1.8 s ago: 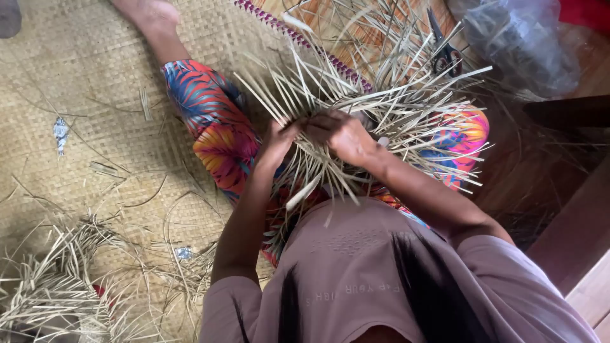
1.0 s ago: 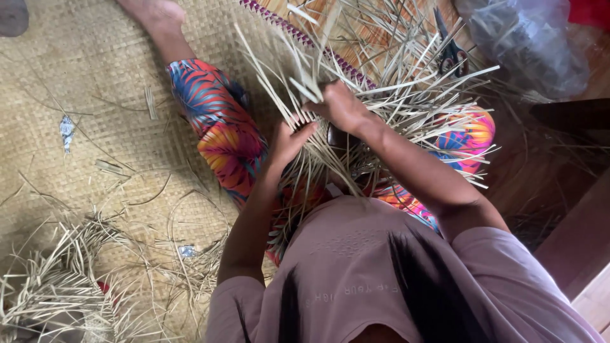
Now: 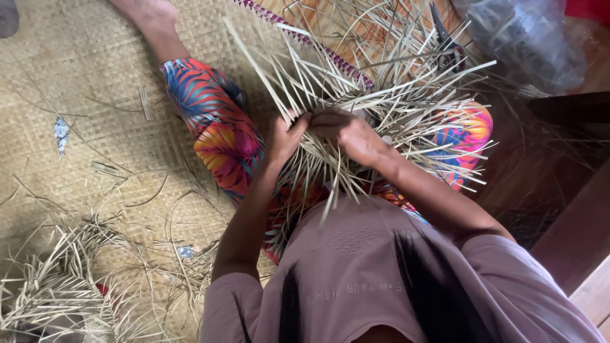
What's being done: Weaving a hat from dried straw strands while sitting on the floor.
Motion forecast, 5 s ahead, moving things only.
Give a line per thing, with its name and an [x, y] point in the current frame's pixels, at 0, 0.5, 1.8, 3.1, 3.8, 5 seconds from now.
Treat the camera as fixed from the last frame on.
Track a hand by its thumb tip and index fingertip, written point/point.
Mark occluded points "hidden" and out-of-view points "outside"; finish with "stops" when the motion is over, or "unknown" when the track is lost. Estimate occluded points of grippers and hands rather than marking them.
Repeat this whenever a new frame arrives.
left hand: [310, 117]/[310, 125] [311, 121]/[309, 127] [321, 116]/[318, 120] [316, 123]/[311, 115] [320, 122]/[317, 118] [320, 107]/[316, 104]
right hand: [314, 135]/[310, 132] [312, 115]/[314, 112] [325, 121]/[328, 118] [319, 113]/[315, 110] [317, 100]/[314, 100] [340, 133]/[348, 134]

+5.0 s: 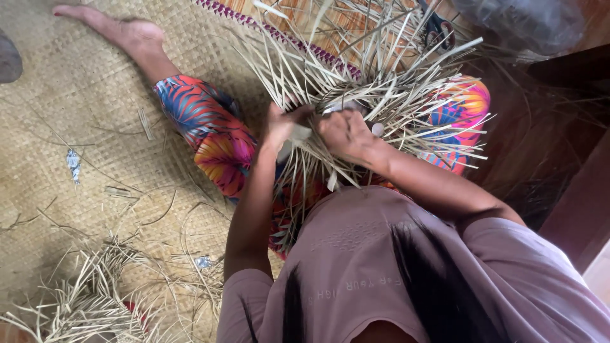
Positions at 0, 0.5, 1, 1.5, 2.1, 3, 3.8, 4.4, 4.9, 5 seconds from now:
partly woven straw hat on a form: [343, 119] [343, 113] [349, 108] [352, 115] [360, 112] [356, 105] [334, 121] [339, 127] [341, 134] [338, 135]
black-handled scissors: [433, 22] [433, 22] [433, 22] [433, 22] [433, 22] hidden [454, 16] outside [437, 126] [546, 8]
single long straw strand: hidden hidden hidden hidden hidden hidden hidden outside [340, 67] [339, 71]
left hand: [306, 109]/[303, 107] [315, 97]/[305, 99] [318, 99]/[311, 104] [320, 94]/[314, 96] [389, 151]/[388, 151] [398, 136]/[397, 135] [374, 118]/[377, 124] [365, 107]/[367, 104] [355, 105]/[358, 102] [358, 105]/[361, 103]
right hand: [330, 131]/[339, 132] [309, 124]/[316, 124] [328, 128]/[327, 129] [380, 170]/[379, 169] [406, 163]/[404, 169] [484, 45]/[474, 51] [476, 34]/[481, 35] outside [461, 145]/[440, 135] [547, 71]/[476, 99]

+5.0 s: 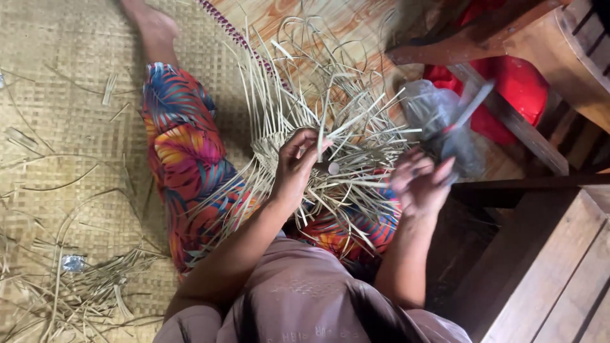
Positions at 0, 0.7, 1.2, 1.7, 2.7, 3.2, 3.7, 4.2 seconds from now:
black-handled scissors: [452, 129] [369, 185] [365, 190] [364, 194] [420, 143] hidden hidden hidden
single long straw strand: [324, 112] [321, 109] [320, 109] [326, 119] [360, 161] [362, 167] [362, 164] [343, 149]
left hand: [330, 143]/[332, 143] [332, 154]/[336, 154] [324, 156]/[325, 161] [327, 166]/[328, 167] [359, 202]/[359, 204] [361, 214]/[361, 215] [359, 207]/[360, 208] [358, 197]/[363, 192]
right hand: [448, 166]/[404, 175] [371, 220]/[370, 209] [375, 222]/[370, 211] [373, 226]/[365, 214] [413, 151]/[420, 152] [411, 118]/[412, 128] [440, 92]/[439, 86] [362, 148]/[351, 145]

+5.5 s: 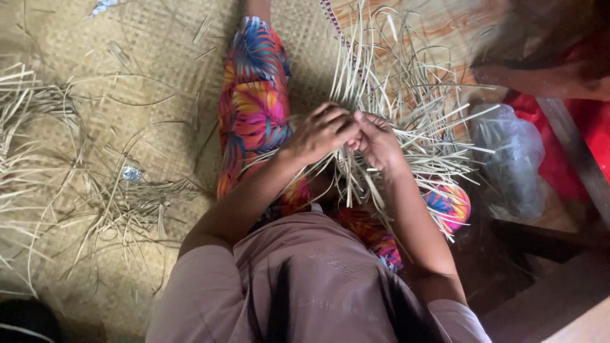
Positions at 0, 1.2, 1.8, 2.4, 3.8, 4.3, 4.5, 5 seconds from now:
single long straw strand: [356, 116] [339, 109] [306, 114] [324, 109] [317, 110] [303, 113] [300, 113] [306, 115]
left hand: [352, 125]/[353, 124] [255, 107]/[256, 107] [256, 114]/[254, 110] [311, 103]/[326, 103] [297, 113]/[301, 108] [279, 120]/[280, 126] [276, 120]/[278, 124] [276, 123]/[280, 126]
right hand: [364, 111]/[348, 126] [428, 113]/[427, 112] [359, 115]/[352, 108] [347, 112]/[344, 110] [343, 111]/[342, 109] stops

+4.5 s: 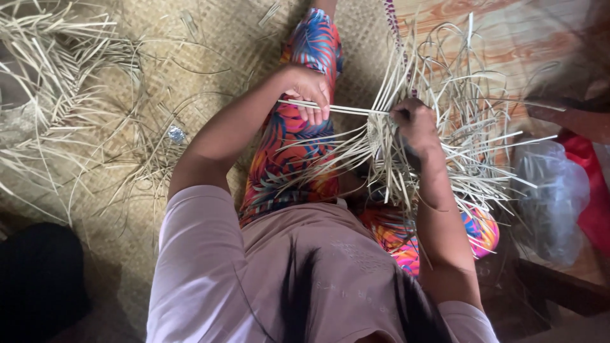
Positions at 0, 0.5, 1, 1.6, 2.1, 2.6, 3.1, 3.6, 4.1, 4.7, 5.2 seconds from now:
partly woven straw hat on a form: [406, 143] [409, 146] [404, 146] [410, 145] [415, 147] [414, 148] [409, 149] [407, 147] [404, 146] [402, 153] [406, 157]
single long straw strand: [349, 111] [354, 114] [372, 114] [389, 114] [398, 115] [394, 115] [388, 116] [386, 115] [385, 114] [383, 126] [398, 159]
left hand: [324, 112]/[324, 117] [323, 116]/[325, 120] [355, 118]/[353, 114] [374, 113]/[369, 121] [375, 115]/[371, 122] [375, 116]/[371, 122] [374, 118]/[370, 123] [374, 117]/[369, 124] [376, 117]/[366, 124] stops
right hand: [390, 116]/[390, 114] [389, 117]/[389, 114] [387, 117]/[388, 114] [403, 119]/[402, 114] [425, 117]/[421, 113] [415, 124]/[418, 119] [399, 125]/[407, 125] [393, 122]/[403, 124] [390, 124]/[395, 119] [387, 152]/[381, 154] [423, 197]/[419, 197]

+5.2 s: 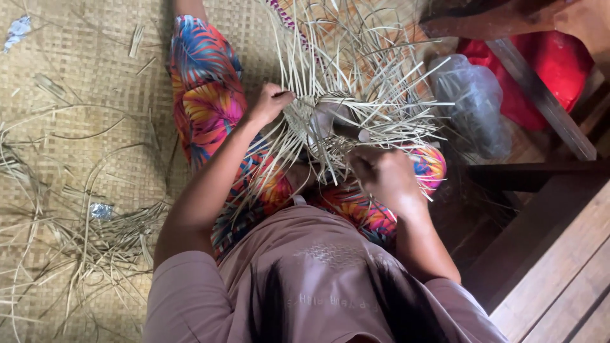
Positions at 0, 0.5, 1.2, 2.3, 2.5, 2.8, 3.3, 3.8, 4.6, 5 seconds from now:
partly woven straw hat on a form: [332, 122] [330, 121] [329, 124] [330, 136] [335, 140] [341, 142] [335, 148] stops
single long straw strand: [324, 129] [329, 113] [338, 102] hidden hidden hidden hidden hidden hidden hidden
left hand: [293, 96]/[287, 105] [290, 97]/[286, 103] [291, 99]/[288, 102] [290, 118]/[284, 124] [297, 120]/[291, 121] [300, 124]/[296, 134] [300, 129]/[295, 128] [297, 129]/[298, 131] [297, 134]/[295, 137] [297, 133]/[296, 137]
right hand: [354, 162]/[351, 162] [363, 140]/[359, 147] [390, 120]/[389, 119] [298, 121]/[302, 123] [304, 167]/[308, 169] [339, 193]/[335, 198] [325, 127]/[321, 121] [317, 119]/[317, 113] [321, 124]/[320, 117] [317, 136]/[318, 129]

